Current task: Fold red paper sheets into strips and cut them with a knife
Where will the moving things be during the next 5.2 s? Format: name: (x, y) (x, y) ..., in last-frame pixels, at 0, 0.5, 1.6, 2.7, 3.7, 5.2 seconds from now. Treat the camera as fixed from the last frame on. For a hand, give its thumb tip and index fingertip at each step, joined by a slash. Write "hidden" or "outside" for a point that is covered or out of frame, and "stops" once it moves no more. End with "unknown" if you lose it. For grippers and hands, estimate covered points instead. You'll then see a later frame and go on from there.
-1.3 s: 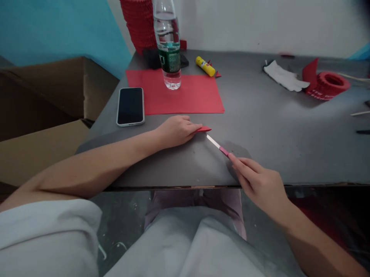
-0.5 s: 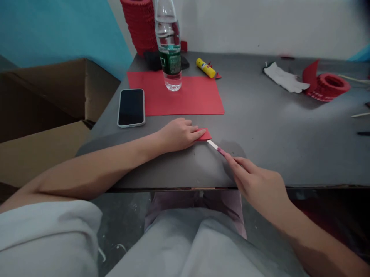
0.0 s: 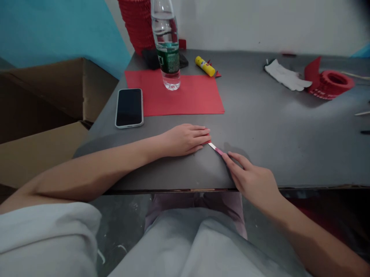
knife with dark red handle: (221, 152) (220, 152) (221, 152) (220, 150) (221, 148) (218, 141)
left hand: (202, 147)/(210, 140) (206, 152)/(211, 140) (206, 157)/(211, 139) (200, 146)/(209, 142) stops
right hand: (237, 168)/(223, 154) (237, 168)/(222, 153) (237, 168)/(222, 153) (242, 166)/(223, 152) (242, 163)/(226, 150) (237, 151)/(222, 142)

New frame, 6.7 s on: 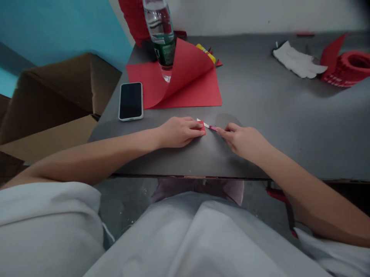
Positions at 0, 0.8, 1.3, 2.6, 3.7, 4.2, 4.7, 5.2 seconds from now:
knife with dark red handle: (215, 129) (234, 101) (229, 67) (200, 88) (206, 86) (202, 91) (196, 97) (202, 89)
small folded red paper: (202, 128) (198, 128) (196, 128) (190, 102) (188, 102) (190, 107) (189, 107) (190, 110)
left hand: (195, 136)/(205, 134) (196, 134)/(203, 113) (199, 132)/(197, 128) (192, 104)/(194, 94) (198, 105)/(195, 114) (199, 112)/(197, 117) (199, 111)/(194, 117) (200, 110)/(198, 120)
right hand: (226, 138)/(215, 129) (245, 110)/(237, 97) (238, 68)/(230, 84) (191, 103)/(197, 110) (195, 101)/(195, 102) stops

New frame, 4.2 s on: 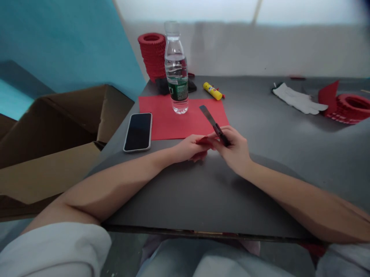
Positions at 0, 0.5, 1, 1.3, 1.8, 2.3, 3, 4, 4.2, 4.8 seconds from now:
knife with dark red handle: (217, 129) (211, 133) (216, 126) (213, 134) (216, 129) (211, 136) (214, 135) (231, 124) (223, 127) (212, 144)
left hand: (212, 147)/(210, 152) (213, 147)/(206, 152) (214, 147)/(211, 156) (207, 130)/(211, 151) (207, 134)/(209, 149) (215, 148)/(210, 151) (206, 145)/(207, 149) (204, 138)/(207, 132) (204, 139)/(208, 135) (208, 146)/(208, 150)

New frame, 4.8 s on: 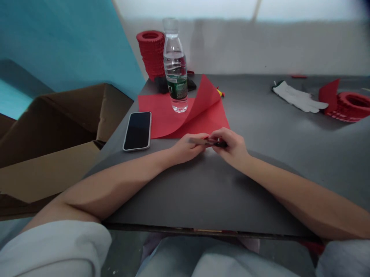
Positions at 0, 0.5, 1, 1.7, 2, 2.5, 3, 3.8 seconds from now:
knife with dark red handle: (211, 142) (214, 137) (222, 121) (216, 133) (214, 128) (195, 93) (164, 110) (176, 122)
small folded red paper: (208, 141) (208, 146) (207, 141) (204, 144) (205, 140) (180, 112) (159, 131) (155, 135)
left hand: (208, 145)/(207, 149) (209, 142)/(208, 149) (209, 137)/(207, 146) (208, 132)/(212, 149) (203, 133)/(202, 138) (155, 126)/(141, 115) (153, 122)/(139, 110) (138, 142)/(115, 121)
right hand: (214, 143)/(211, 141) (215, 142)/(209, 137) (211, 135)/(209, 134) (211, 138)/(206, 137) (212, 135)/(210, 136) (190, 109)/(191, 112) (161, 125)/(164, 120) (173, 136)/(173, 136)

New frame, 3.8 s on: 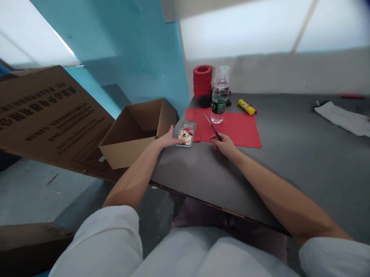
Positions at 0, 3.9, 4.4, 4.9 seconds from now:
knife with dark red handle: (214, 129) (209, 136) (207, 137) (216, 123)
right hand: (212, 139)/(211, 139) (209, 143)/(206, 141) (209, 144)/(208, 144) (220, 133)/(217, 137)

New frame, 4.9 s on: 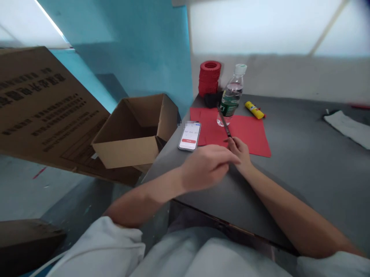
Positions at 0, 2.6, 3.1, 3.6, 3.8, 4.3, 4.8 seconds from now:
knife with dark red handle: (227, 129) (281, 155) (284, 154) (298, 158) stops
clear water bottle with green label: (231, 96) (231, 96) (231, 96) (231, 96) (230, 96) (213, 73) (218, 76)
right hand: (229, 139)/(224, 143) (274, 157)/(269, 152) (285, 156)/(277, 152) (253, 152)/(250, 143) (244, 151)/(242, 138) (243, 117)/(239, 112) (232, 148)/(227, 140)

